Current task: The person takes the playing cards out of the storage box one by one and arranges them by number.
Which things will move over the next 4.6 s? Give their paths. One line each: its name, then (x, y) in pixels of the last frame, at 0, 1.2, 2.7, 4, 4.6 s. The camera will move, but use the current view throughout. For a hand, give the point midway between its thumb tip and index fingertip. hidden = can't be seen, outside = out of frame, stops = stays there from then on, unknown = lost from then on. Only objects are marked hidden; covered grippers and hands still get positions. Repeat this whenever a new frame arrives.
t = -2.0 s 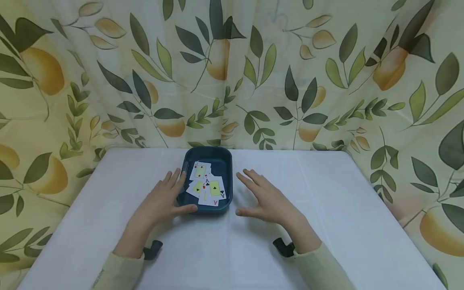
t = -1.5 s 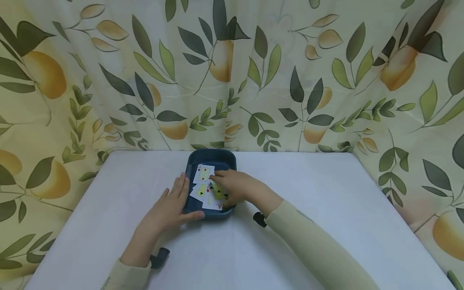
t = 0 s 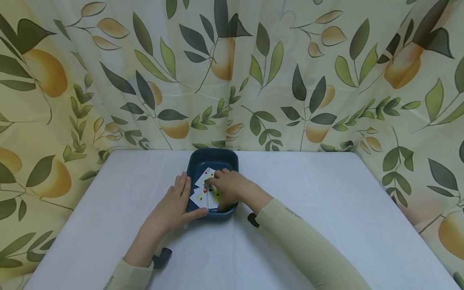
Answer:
ace of spades playing card: (216, 193) (243, 168) (251, 173) hidden (253, 173)
right hand: (219, 196) (247, 168) (256, 173) (238, 164) (217, 184)

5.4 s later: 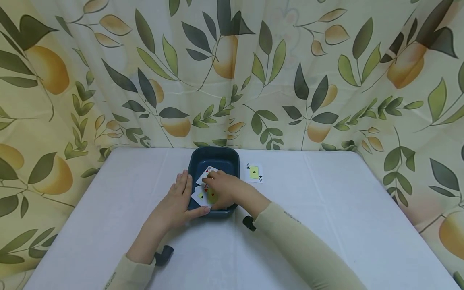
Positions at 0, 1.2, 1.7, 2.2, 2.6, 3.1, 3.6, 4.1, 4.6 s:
ace of hearts playing card: (212, 195) (213, 195) (218, 186) (231, 172) (246, 171) (259, 173) (271, 171) (277, 174) (277, 175)
right hand: (214, 195) (216, 196) (222, 187) (236, 172) (249, 172) (263, 173) (275, 171) (281, 173) (281, 175)

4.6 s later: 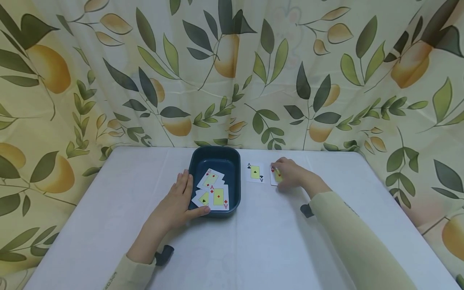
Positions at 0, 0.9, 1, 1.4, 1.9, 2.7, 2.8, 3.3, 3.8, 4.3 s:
ace of diamonds playing card: (219, 197) (219, 197) (219, 197) (219, 197) (219, 197) (218, 197) (218, 197) (216, 197) (216, 191) (224, 177)
right hand: (282, 175) (257, 169) (253, 169) (235, 180) (226, 191) (222, 199) (221, 198) (219, 200) (219, 191) (228, 175)

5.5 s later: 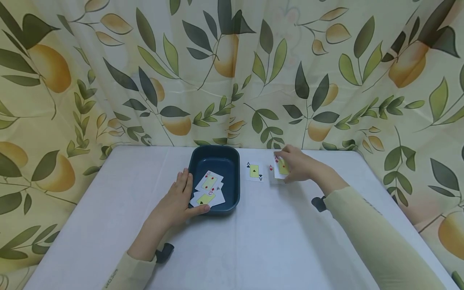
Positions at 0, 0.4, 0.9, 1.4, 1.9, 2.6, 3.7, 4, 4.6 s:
ace of diamonds playing card: (283, 165) (294, 172) (300, 176) stops
right hand: (287, 167) (299, 172) (305, 176) (304, 176) (282, 168) (230, 176) (216, 182) (215, 183) (212, 189)

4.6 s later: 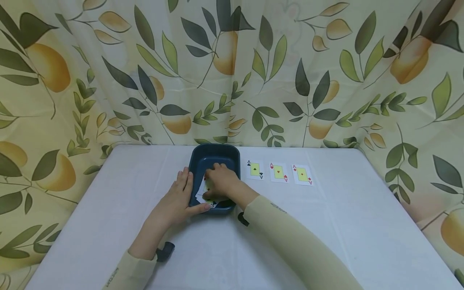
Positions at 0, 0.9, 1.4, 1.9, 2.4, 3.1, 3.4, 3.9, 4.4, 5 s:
red two playing card: (211, 184) (216, 178) (231, 173) (243, 176) (249, 178) (253, 181) (253, 184) (254, 187) (256, 192) (256, 193)
right hand: (212, 187) (218, 177) (232, 173) (244, 175) (250, 177) (254, 180) (254, 183) (255, 186) (257, 192) (257, 190)

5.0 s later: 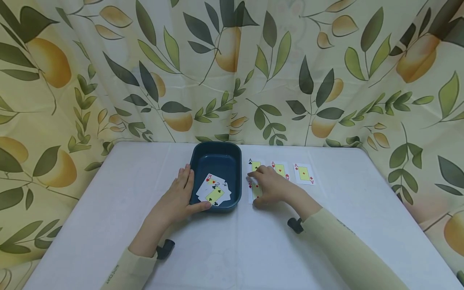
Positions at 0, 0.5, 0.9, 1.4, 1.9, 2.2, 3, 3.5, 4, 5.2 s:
two of spades playing card: (215, 195) (215, 195) (215, 195) (214, 192) (216, 189) (216, 189) (217, 190) (216, 186) (228, 179) (257, 180)
right hand: (258, 189) (250, 174) (230, 180) (218, 193) (218, 188) (219, 189) (217, 196) (216, 185) (229, 181) (257, 181)

